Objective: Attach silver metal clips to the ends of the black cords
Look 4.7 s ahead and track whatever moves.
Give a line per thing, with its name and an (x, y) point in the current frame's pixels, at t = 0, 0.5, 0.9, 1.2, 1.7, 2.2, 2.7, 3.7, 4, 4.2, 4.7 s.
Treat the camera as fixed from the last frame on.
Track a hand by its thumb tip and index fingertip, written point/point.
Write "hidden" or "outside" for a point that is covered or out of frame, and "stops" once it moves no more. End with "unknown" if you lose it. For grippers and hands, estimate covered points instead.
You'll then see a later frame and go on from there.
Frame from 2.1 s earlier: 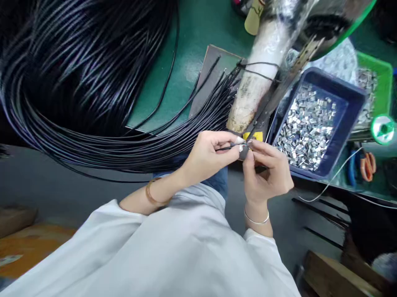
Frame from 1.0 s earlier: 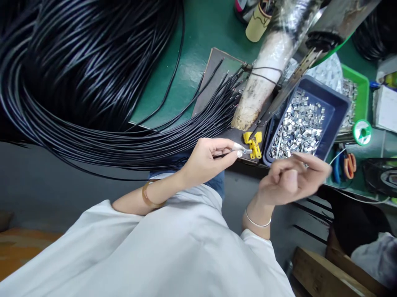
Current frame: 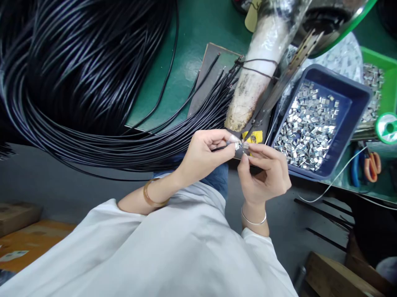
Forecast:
black cord: (220, 148) (215, 155) hidden hidden hidden hidden hidden hidden hidden hidden hidden
black cord: hidden hidden (207, 104) (163, 70) (228, 178) (202, 154) (227, 152) (221, 158) (221, 157) (220, 158) (221, 165)
thin silver solder wire: (331, 184) (350, 164) (360, 154) (345, 172) (315, 210) (364, 165) (364, 155) (335, 195) (334, 194) stops
left hand: (242, 147)/(242, 148) (226, 161)/(228, 156) (211, 109)/(211, 109) (176, 95)/(178, 94) (243, 189)/(246, 186) (217, 159)/(222, 156) (244, 161)/(245, 158) (245, 162)/(242, 161) (243, 161)/(242, 161) (242, 162)/(242, 163) (241, 165)/(237, 170)

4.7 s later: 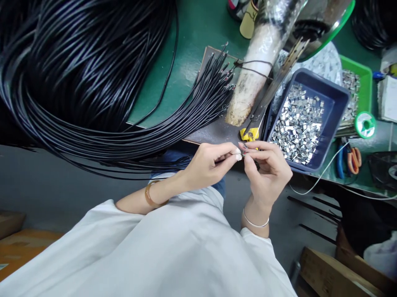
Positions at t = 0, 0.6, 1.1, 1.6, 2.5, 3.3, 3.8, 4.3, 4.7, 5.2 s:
black cord: (222, 158) (221, 152) (222, 148) (222, 143) (224, 138) (222, 140) (222, 140) (223, 140) (222, 143) (222, 145)
silver metal clip: (244, 149) (245, 145) (255, 149) (242, 142) (246, 136) (243, 137) (243, 137) (244, 138) (243, 140) (244, 141)
left hand: (241, 157)/(237, 162) (241, 155)/(241, 156) (239, 152)/(237, 152) (239, 146)/(237, 149) (241, 137)/(241, 141) (240, 140)/(241, 142) (239, 141)/(240, 142) (241, 140)/(240, 144) (242, 142)/(240, 147) (239, 144)/(240, 147)
right hand: (246, 156)/(244, 157) (244, 157)/(244, 153) (254, 156)/(259, 154) (243, 154)/(246, 155) (245, 149)/(247, 148) (242, 150)/(247, 151) (243, 150)/(247, 151) (245, 149)/(249, 151) (245, 149)/(249, 148) (243, 151)/(246, 152)

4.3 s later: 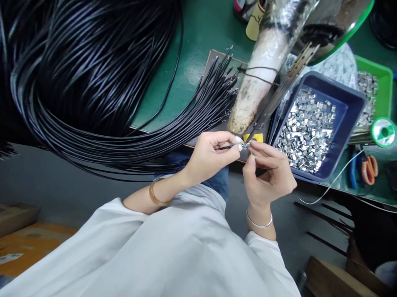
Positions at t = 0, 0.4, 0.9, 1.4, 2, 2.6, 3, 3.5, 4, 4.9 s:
black cord: (225, 147) (224, 150) (224, 152) (220, 155) (222, 145) (220, 147) (223, 153) (220, 155) (222, 149) (225, 147)
silver metal clip: (247, 145) (246, 148) (246, 149) (244, 152) (246, 143) (246, 145) (248, 151) (250, 153) (248, 149) (249, 144)
left hand: (243, 148)/(242, 152) (245, 150)/(242, 154) (242, 152)/(243, 155) (241, 154)/(239, 158) (240, 145)/(244, 147) (240, 149)/(245, 147) (240, 157)/(243, 159) (241, 159)/(248, 158) (245, 152)/(244, 151) (245, 147)/(245, 148)
right hand: (248, 157)/(251, 160) (248, 157)/(252, 157) (245, 159)/(248, 161) (246, 162)/(249, 161) (245, 154)/(248, 153) (247, 155)/(250, 154) (245, 159)/(245, 157) (256, 160)/(258, 160) (247, 156)/(248, 155) (246, 152)/(249, 151)

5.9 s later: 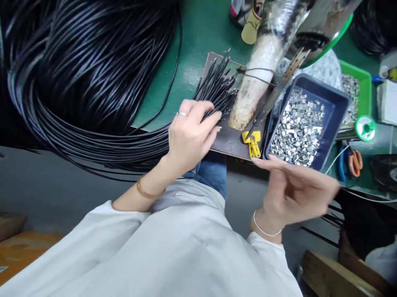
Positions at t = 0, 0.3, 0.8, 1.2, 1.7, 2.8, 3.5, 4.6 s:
black cord: hidden hidden (175, 114) (178, 109) (201, 119) (223, 156) (224, 149) (226, 156)
silver metal clip: hidden hidden hidden hidden hidden hidden (286, 134) (249, 153)
thin silver solder wire: (337, 158) (346, 151) (342, 155) (348, 153) (355, 150) (332, 168) (330, 172) (326, 181)
left hand: (219, 131)/(223, 124) (208, 132)/(212, 125) (184, 106)/(180, 110) (182, 98)/(188, 102) (203, 123)/(204, 121) (239, 159)/(241, 159) (243, 154)/(239, 153) (249, 159)/(244, 162)

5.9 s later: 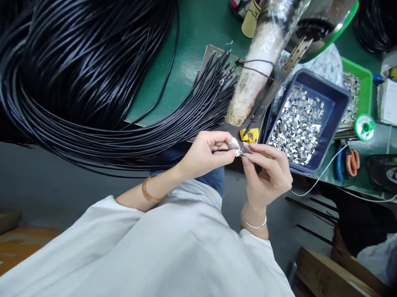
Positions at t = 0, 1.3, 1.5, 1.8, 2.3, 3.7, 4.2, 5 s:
black cord: (221, 150) (222, 154) (222, 152) (219, 144) (223, 141) (225, 141) (222, 141) (222, 144)
silver metal clip: (246, 148) (257, 145) (244, 151) (245, 145) (244, 138) (246, 139) (242, 140) (244, 144)
left hand: (240, 154)/(235, 155) (239, 160)/(235, 160) (240, 157)/(235, 157) (239, 149)/(238, 149) (241, 144)/(241, 143) (244, 145)/(242, 143) (242, 145)/(239, 143) (240, 151)/(235, 150)
right hand: (245, 157)/(247, 155) (253, 158)/(257, 154) (250, 158)/(255, 157) (250, 155)/(253, 154) (242, 152)/(244, 152) (244, 150)/(246, 147) (242, 151)/(246, 150) (248, 151)/(251, 150)

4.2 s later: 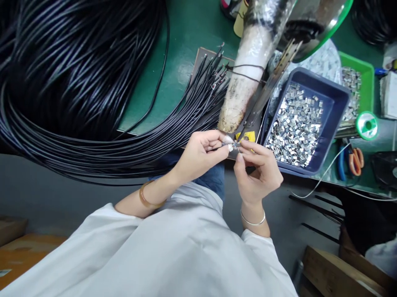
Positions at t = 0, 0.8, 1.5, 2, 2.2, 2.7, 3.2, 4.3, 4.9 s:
left hand: (236, 151)/(234, 149) (235, 158)/(229, 157) (236, 157)/(232, 158) (236, 149)/(234, 150) (237, 148)/(234, 149) (238, 148)/(237, 150) (236, 150)/(233, 151) (235, 150)/(237, 147) (236, 151)/(232, 148)

